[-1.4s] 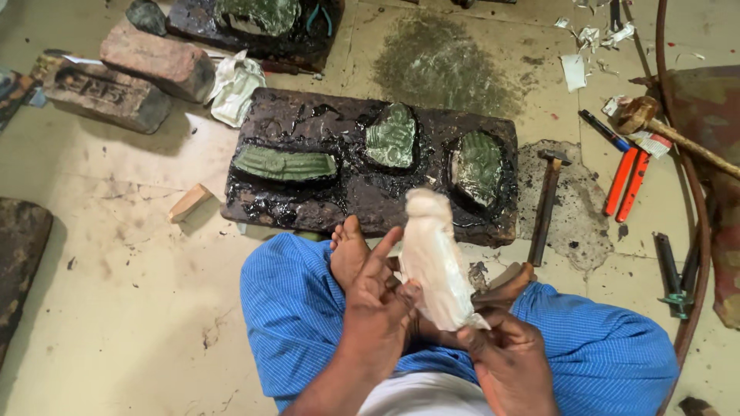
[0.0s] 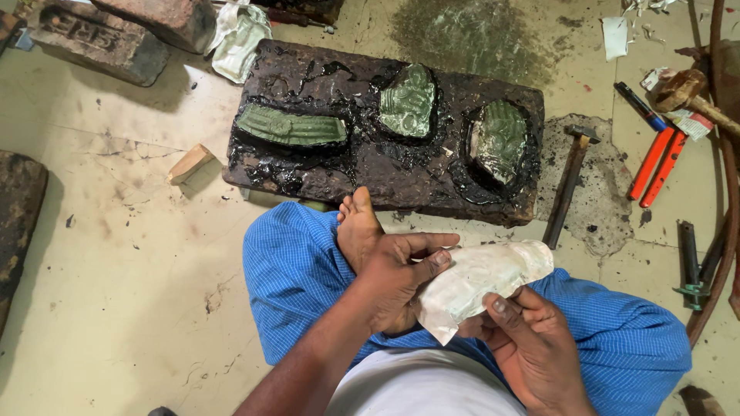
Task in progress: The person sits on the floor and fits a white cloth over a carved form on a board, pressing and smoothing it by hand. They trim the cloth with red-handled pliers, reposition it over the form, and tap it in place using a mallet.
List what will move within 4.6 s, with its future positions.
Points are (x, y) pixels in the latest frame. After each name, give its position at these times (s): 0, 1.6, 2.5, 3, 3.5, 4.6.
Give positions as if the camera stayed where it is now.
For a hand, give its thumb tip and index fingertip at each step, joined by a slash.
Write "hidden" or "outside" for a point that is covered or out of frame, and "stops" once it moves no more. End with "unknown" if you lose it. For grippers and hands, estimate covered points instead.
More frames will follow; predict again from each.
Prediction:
white molded cloth piece: (480, 285) (442, 262) (510, 240) (523, 240) (527, 239) (499, 259)
red-handled pliers: hidden hidden (513, 344) (518, 346) (505, 348) (481, 357)
left hand: (449, 256)/(461, 243) (439, 265)/(442, 252) (548, 214)/(498, 228) (566, 218)/(501, 214) (567, 222)/(508, 214) (530, 235)/(513, 243)
right hand: (499, 300)/(486, 295) (577, 408)/(591, 407) (512, 338)/(477, 331) (505, 392)/(486, 346) (494, 392)/(501, 338) (474, 405)/(475, 337)

